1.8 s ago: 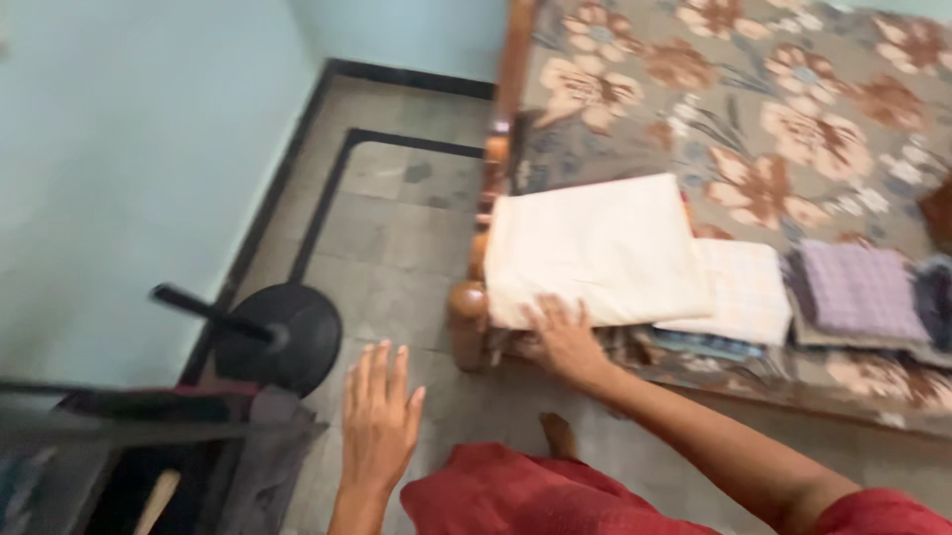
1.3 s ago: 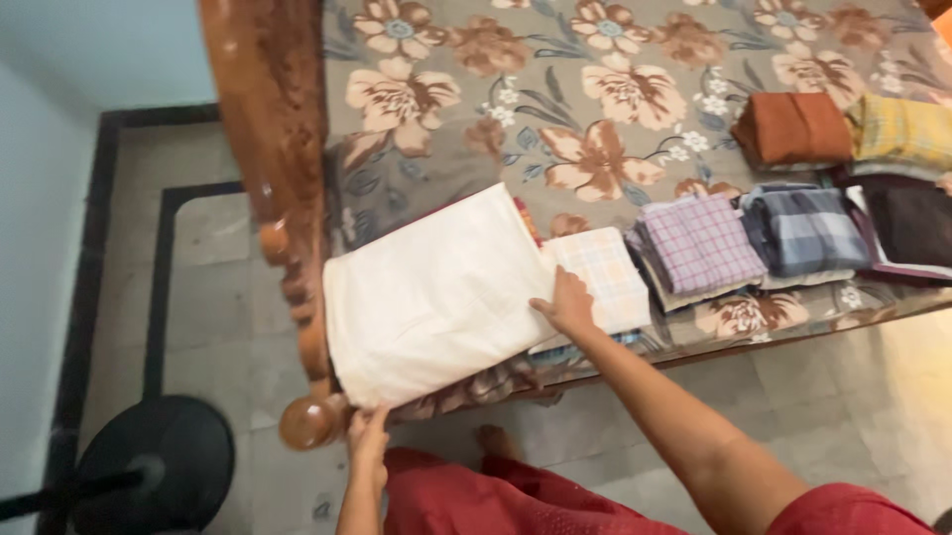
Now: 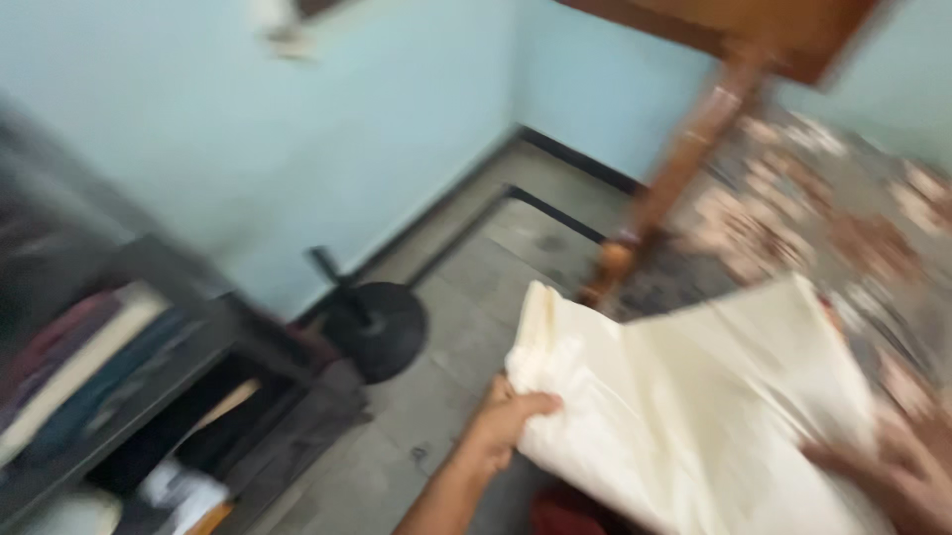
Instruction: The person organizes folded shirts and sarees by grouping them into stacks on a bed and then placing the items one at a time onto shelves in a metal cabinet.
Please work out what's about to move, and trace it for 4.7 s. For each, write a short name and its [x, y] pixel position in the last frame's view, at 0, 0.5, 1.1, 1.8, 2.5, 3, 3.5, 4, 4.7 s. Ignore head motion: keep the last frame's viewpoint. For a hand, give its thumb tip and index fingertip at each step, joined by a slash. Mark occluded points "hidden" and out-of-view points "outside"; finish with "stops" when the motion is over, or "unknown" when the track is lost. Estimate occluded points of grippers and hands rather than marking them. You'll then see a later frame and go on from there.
folded cream saree: [692, 409] [390, 404] outside outside outside outside outside outside hidden
left hand: [558, 402]/[546, 380] outside/[244, 477] outside unknown

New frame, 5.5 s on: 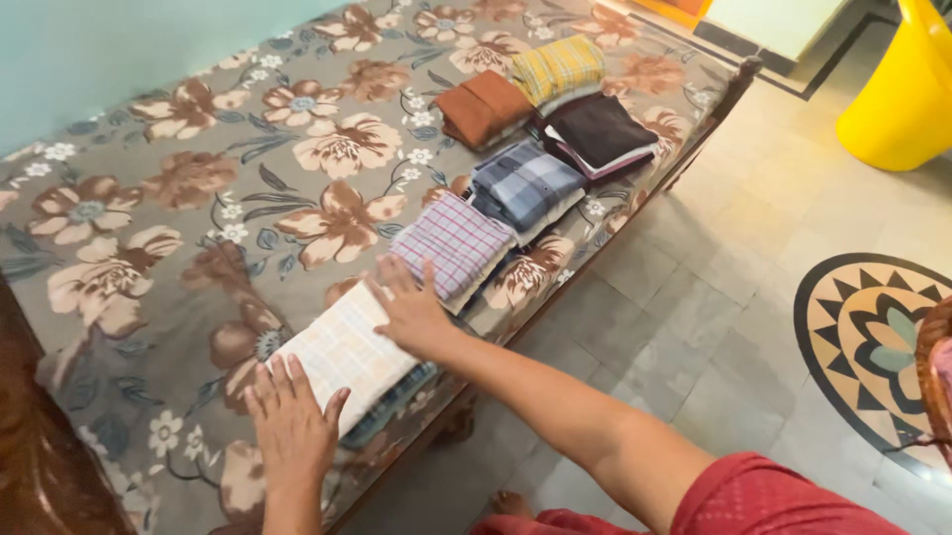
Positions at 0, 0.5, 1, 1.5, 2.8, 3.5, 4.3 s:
shirt stack with pale peach plaid top: [345, 360] [345, 360] [357, 354] [357, 345] [355, 331] [192, 361] [232, 437]
left hand: [343, 391]/[285, 358] [355, 406]/[303, 399] [358, 403]/[318, 404] [359, 401]/[361, 429] [351, 382]/[368, 388] [232, 447]/[269, 463] [260, 514]/outside
right hand: [375, 334]/[366, 273] [456, 319]/[452, 266] [434, 345]/[429, 298] [412, 335]/[420, 333] [403, 318]/[407, 334] [295, 331]/[289, 329] [305, 378]/[301, 334]

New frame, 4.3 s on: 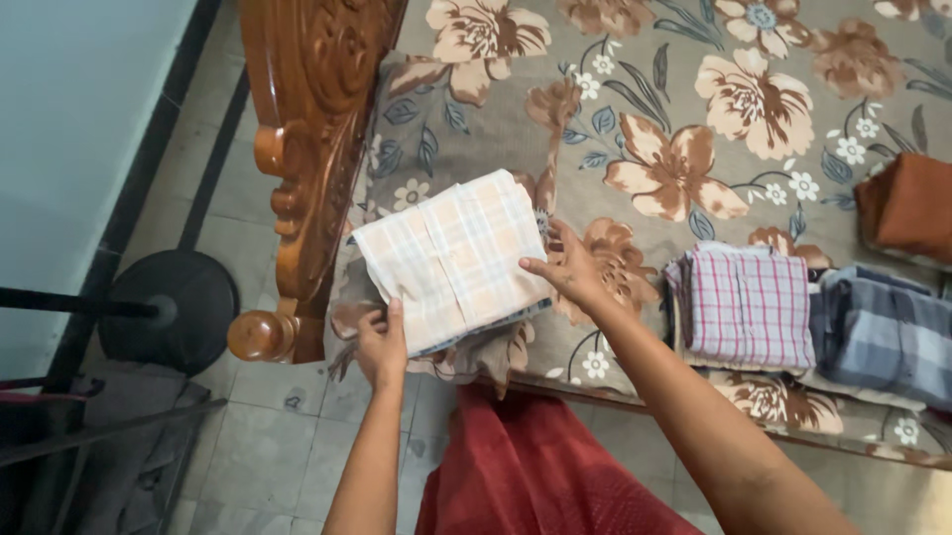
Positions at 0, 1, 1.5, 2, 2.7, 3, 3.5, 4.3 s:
shirt stack with pale peach plaid top: [454, 260] [458, 242] [466, 244] [451, 258] [465, 250] [390, 271] [132, 527] outside
left hand: [397, 305]/[382, 317] [417, 295]/[416, 304] [424, 291]/[420, 298] [408, 292]/[403, 304] [422, 279]/[419, 285] [349, 317]/[356, 306] outside outside
right hand: [523, 265]/[553, 225] [537, 266]/[541, 268] [537, 265]/[545, 255] [515, 259]/[521, 260] [518, 259]/[519, 256] [454, 261]/[460, 252] [202, 444]/[238, 405] outside

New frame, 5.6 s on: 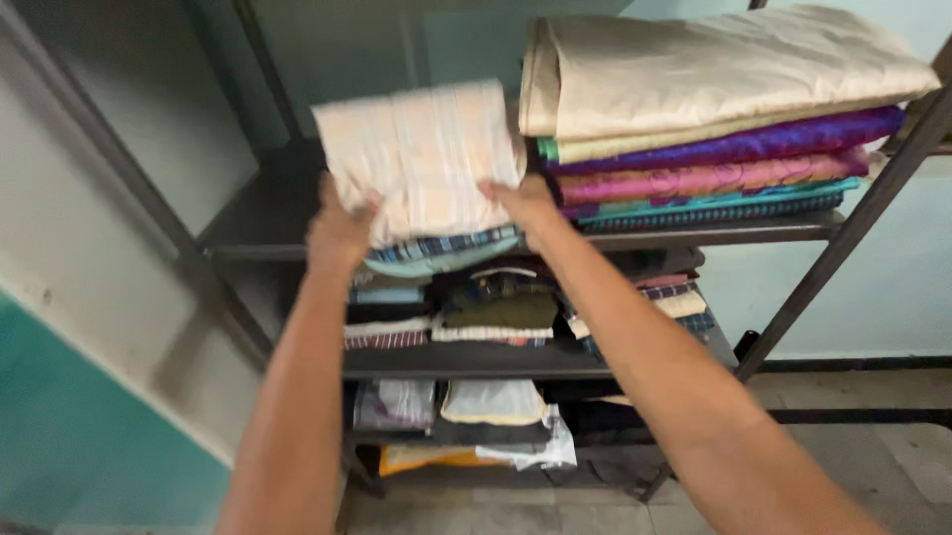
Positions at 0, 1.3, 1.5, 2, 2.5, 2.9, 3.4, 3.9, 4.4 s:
shirt stack with pale peach plaid top: [424, 166] [384, 377] stops
left hand: [378, 194]/[325, 173] [665, 445]/[656, 375] outside/[862, 515] unknown
right hand: [484, 181]/[496, 191] [705, 487]/[745, 416] outside unknown

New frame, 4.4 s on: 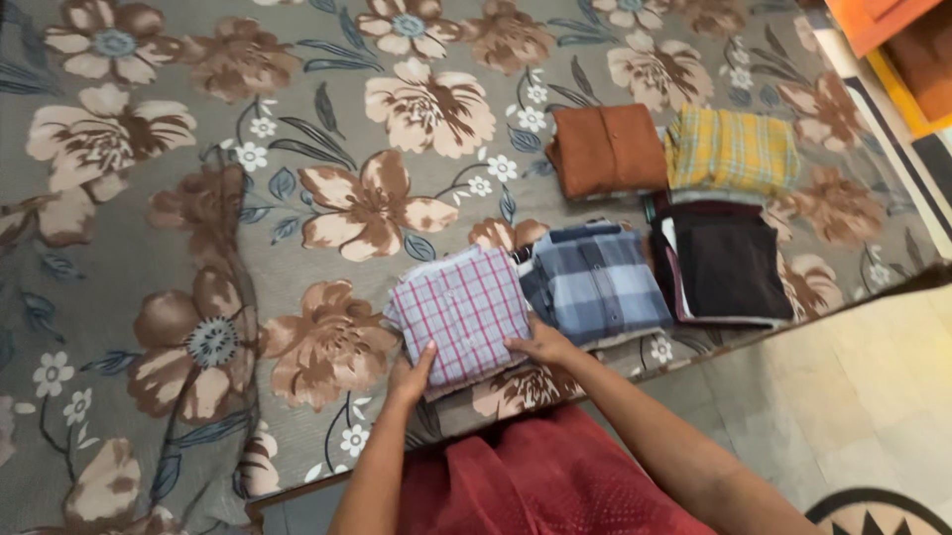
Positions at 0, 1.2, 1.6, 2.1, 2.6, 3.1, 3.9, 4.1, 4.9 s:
shirt stack with lilac and pink checked top: [461, 315] [436, 336] [433, 329] [400, 355] outside outside hidden hidden hidden
left hand: [431, 342]/[414, 336] [406, 363]/[379, 347] [417, 357]/[390, 355] [383, 383]/[378, 375] outside outside unknown
right hand: [506, 342]/[520, 308] [487, 344]/[496, 334] [478, 335]/[478, 343] [451, 340]/[444, 346] outside/[253, 522] outside unknown

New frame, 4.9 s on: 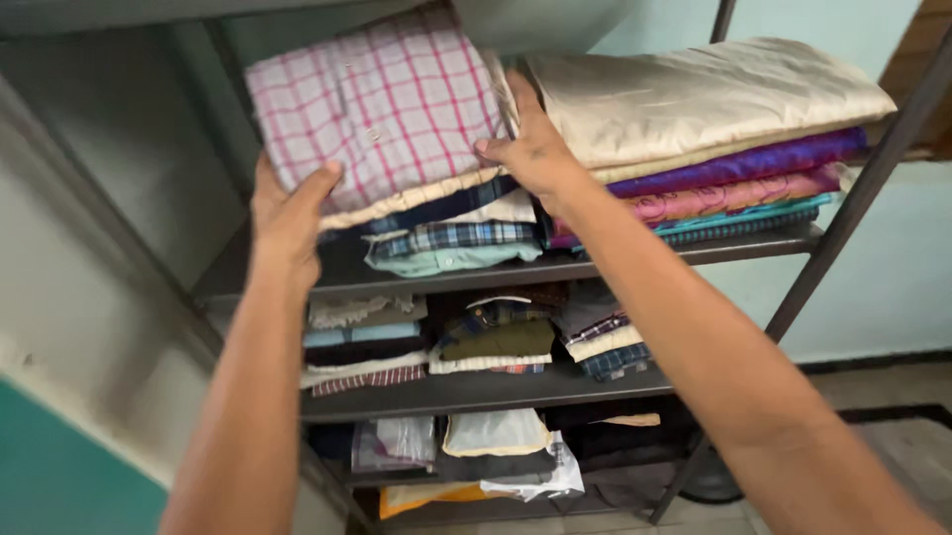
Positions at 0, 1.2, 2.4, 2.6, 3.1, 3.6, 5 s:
shirt stack with lilac and pink checked top: [384, 119] [448, 125] [453, 120] [453, 120] hidden hidden hidden
left hand: [338, 180]/[302, 148] [399, 156]/[397, 138] [505, 215]/[490, 125] [575, 264]/[555, 171] outside/[928, 506] unknown
right hand: [482, 153]/[492, 98] [506, 179]/[496, 137] [518, 197]/[509, 133] [596, 250]/[595, 174] outside unknown

